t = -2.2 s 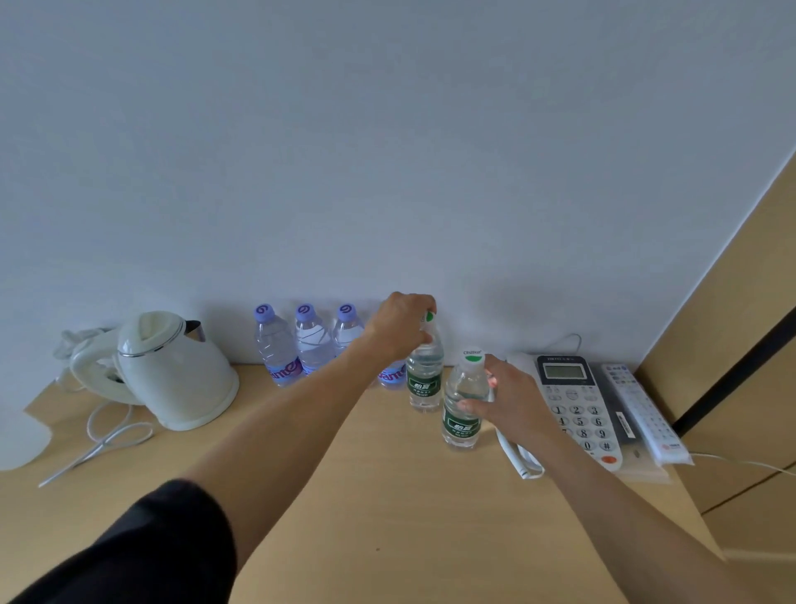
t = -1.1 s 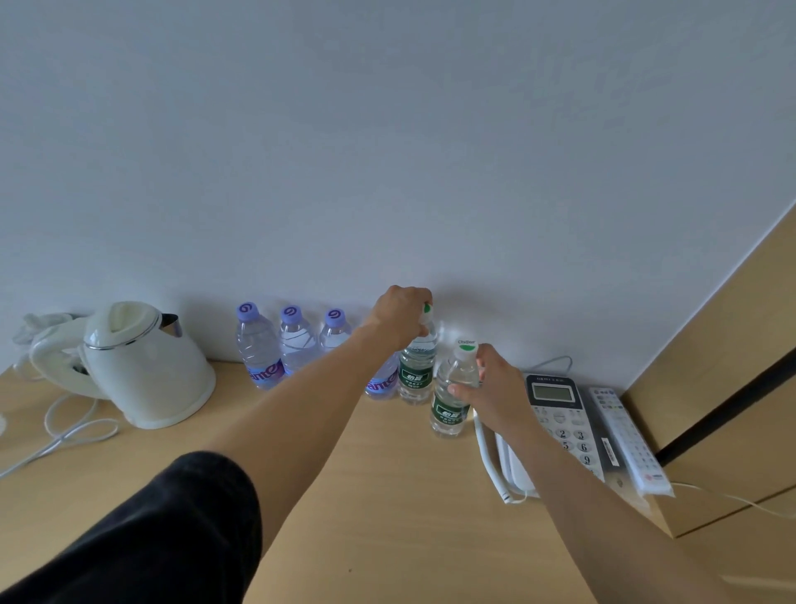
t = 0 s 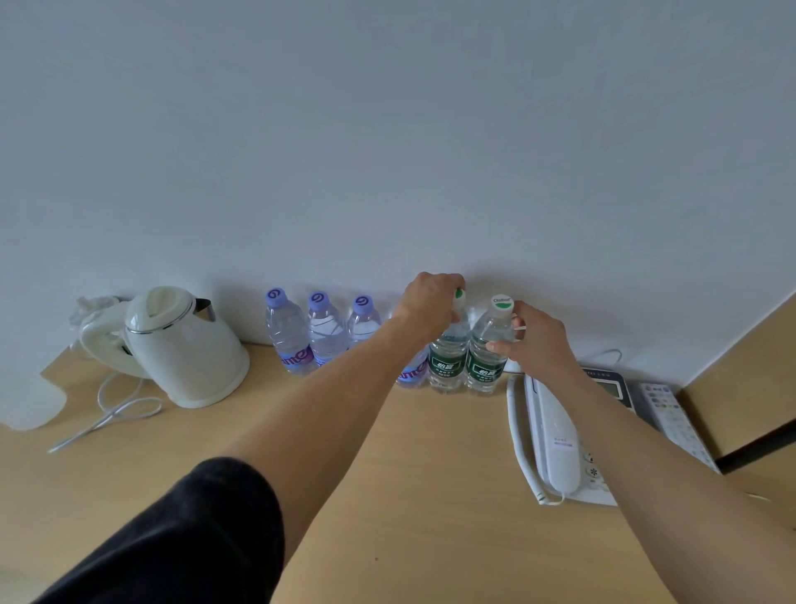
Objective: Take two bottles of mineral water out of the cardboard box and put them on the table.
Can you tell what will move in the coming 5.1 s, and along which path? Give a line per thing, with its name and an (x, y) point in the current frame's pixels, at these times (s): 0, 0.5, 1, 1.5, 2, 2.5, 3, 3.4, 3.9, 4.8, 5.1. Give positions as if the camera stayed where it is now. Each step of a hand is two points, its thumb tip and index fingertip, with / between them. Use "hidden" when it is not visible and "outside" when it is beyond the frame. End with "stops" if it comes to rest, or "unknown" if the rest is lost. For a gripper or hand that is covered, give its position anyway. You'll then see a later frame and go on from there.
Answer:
green-label water bottle: (449, 349) (434, 329) (439, 320) (414, 317) (407, 339) (384, 360) (384, 360) (384, 360) hidden hidden hidden
green-label water bottle: (490, 349) (474, 323) (477, 313) (448, 308) (440, 332) (413, 350) (413, 350) (413, 350) hidden hidden hidden
left hand: (455, 316)/(458, 290) (436, 293)/(435, 272) (442, 286)/(439, 264) (412, 283)/(412, 264) (410, 305)/(405, 276) (415, 294)/(403, 276) (411, 305)/(403, 288) (415, 329)/(404, 312) (410, 341)/(400, 327) (494, 390)/(488, 371) (655, 455)/(643, 424)
right hand: (488, 348)/(497, 317) (471, 322)/(480, 288) (474, 313)/(483, 282) (444, 307)/(454, 279) (439, 329)/(452, 294) (457, 317)/(468, 293) (453, 320)/(462, 300) (451, 344)/(461, 322) (459, 357)/(475, 336) (554, 428)/(580, 408) (750, 539)/(787, 516)

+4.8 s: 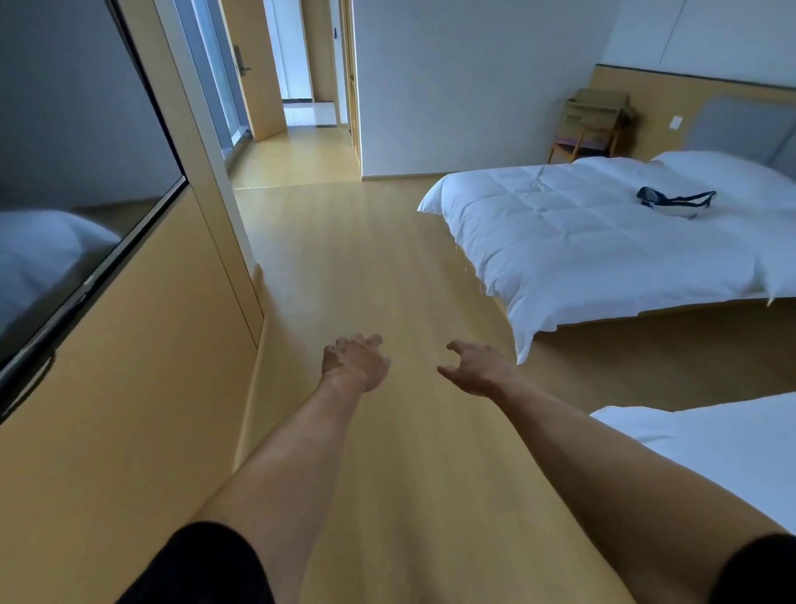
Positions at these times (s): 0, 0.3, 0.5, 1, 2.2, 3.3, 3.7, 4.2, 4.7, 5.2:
left hand: (385, 355)/(375, 343) (503, 352)/(491, 336) (614, 365)/(596, 346) outside outside outside outside outside outside outside
right hand: (438, 363)/(450, 342) (564, 377)/(576, 355) (681, 405)/(693, 384) outside outside outside outside outside outside outside

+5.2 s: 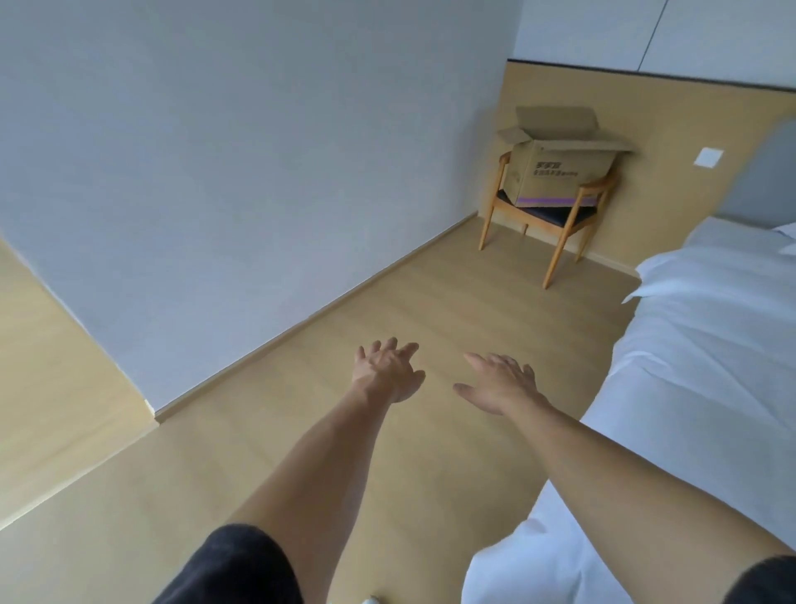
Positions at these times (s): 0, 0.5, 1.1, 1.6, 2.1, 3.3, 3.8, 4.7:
left hand: (421, 369)/(414, 342) (403, 266)/(403, 252) (409, 203)/(407, 196) (447, 178)/(446, 173) (488, 150)/(494, 147) (625, 138)/(632, 136) (693, 127)/(700, 127) (740, 134)/(754, 133)
right hand: (455, 382)/(468, 353) (423, 272)/(440, 258) (424, 206)/(435, 199) (461, 181)/(472, 179) (501, 153)/(515, 151) (638, 141)/(654, 142) (712, 129)/(730, 128) (757, 139)/(769, 139)

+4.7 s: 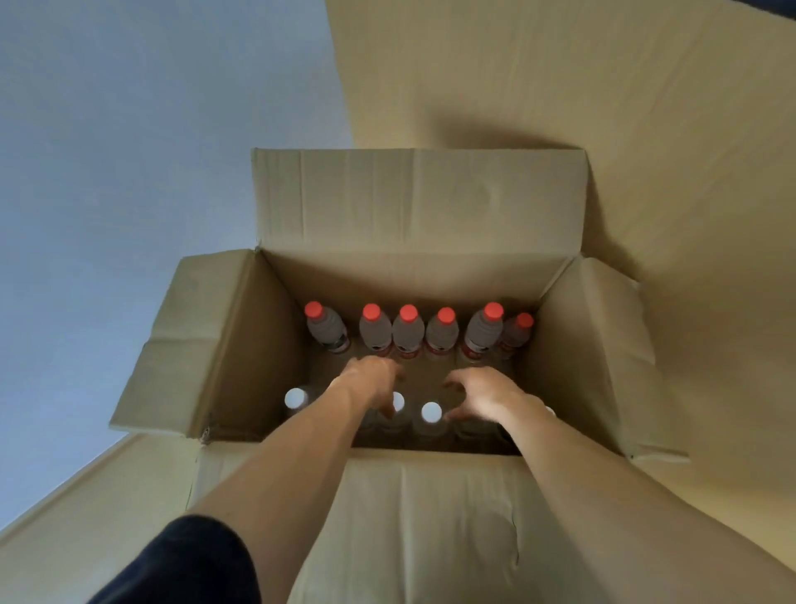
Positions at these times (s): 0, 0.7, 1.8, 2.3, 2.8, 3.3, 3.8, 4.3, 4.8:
white-capped water bottle with red label: (394, 412) (398, 265) (345, 258) (341, 287) (339, 294) (334, 278) (326, 247) (320, 235) (314, 234)
white-capped water bottle with red label: (430, 421) (424, 265) (368, 253) (361, 284) (357, 288) (353, 275) (346, 242) (344, 232) (337, 230)
left hand: (391, 412)/(401, 373) (399, 275)/(398, 250) (344, 244)/(339, 248) (333, 259)/(343, 278) (335, 271)/(341, 284) (329, 259)/(336, 267) (319, 225)/(330, 235) (312, 207)/(325, 227) (302, 203)/(315, 222)
right hand: (443, 422)/(445, 383) (423, 271)/(418, 254) (356, 233)/(358, 245) (344, 261)/(346, 280) (341, 273)/(343, 286) (338, 258)/(339, 274) (331, 222)/(329, 240) (328, 210)/(326, 229) (316, 207)/(314, 228)

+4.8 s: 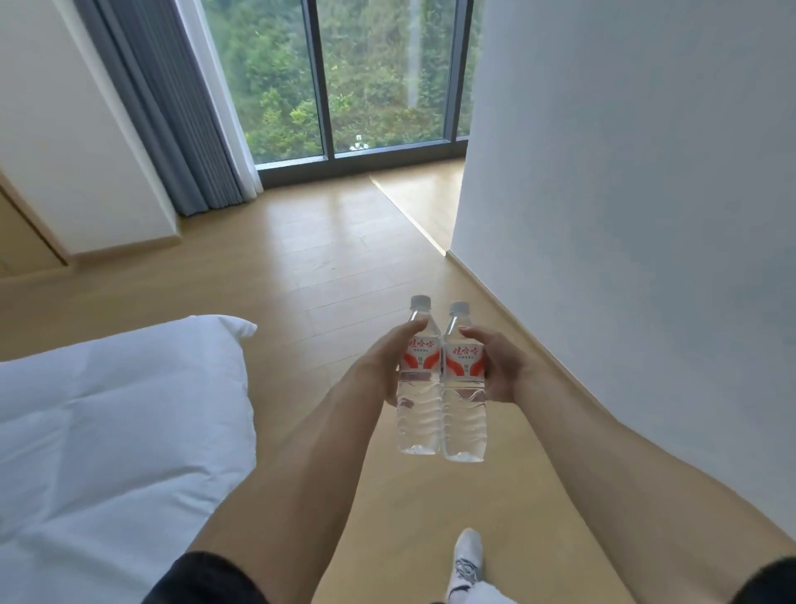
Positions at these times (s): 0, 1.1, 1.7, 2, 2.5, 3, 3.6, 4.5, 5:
white-capped water bottle with red label: (419, 377) outside hidden hidden hidden hidden hidden hidden hidden
white-capped water bottle with red label: (464, 385) (153, 603) outside hidden hidden hidden hidden hidden hidden
left hand: (433, 321)/(438, 355) outside unknown
right hand: (455, 333)/(436, 355) (57, 581)/(93, 603) outside unknown

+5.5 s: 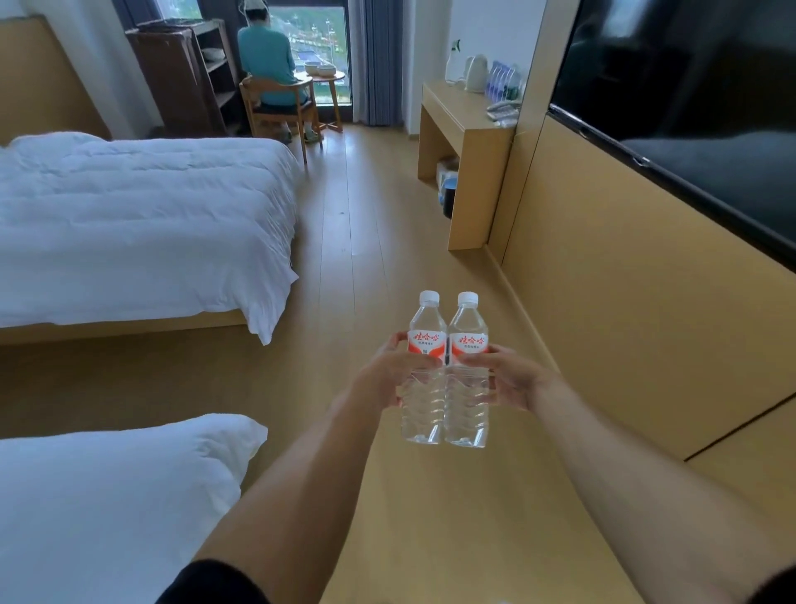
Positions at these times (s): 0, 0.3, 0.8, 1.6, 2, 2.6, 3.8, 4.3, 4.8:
white-capped water bottle with red label: (425, 370) (373, 309) (337, 246) (280, 192) (239, 170) (209, 145) (179, 102) (168, 97) (162, 83)
white-capped water bottle with red label: (468, 372) (408, 307) (364, 240) (301, 184) (259, 166) (228, 145) (196, 104) (183, 99) (176, 86)
left hand: (442, 372)/(423, 339) (389, 307)/(372, 285) (348, 239)/(329, 229) (287, 185)/(271, 181) (245, 162)/(231, 159) (214, 138)/(200, 135) (182, 97)/(175, 95) (171, 93)/(164, 90) (165, 80)/(157, 77)
right hand: (455, 365)/(452, 353) (397, 301)/(399, 295) (354, 233)/(354, 234) (294, 181)/(293, 178) (252, 163)/(253, 156) (222, 140)/(222, 137) (189, 99)/(194, 97) (178, 95)/(181, 94) (171, 82)/(173, 79)

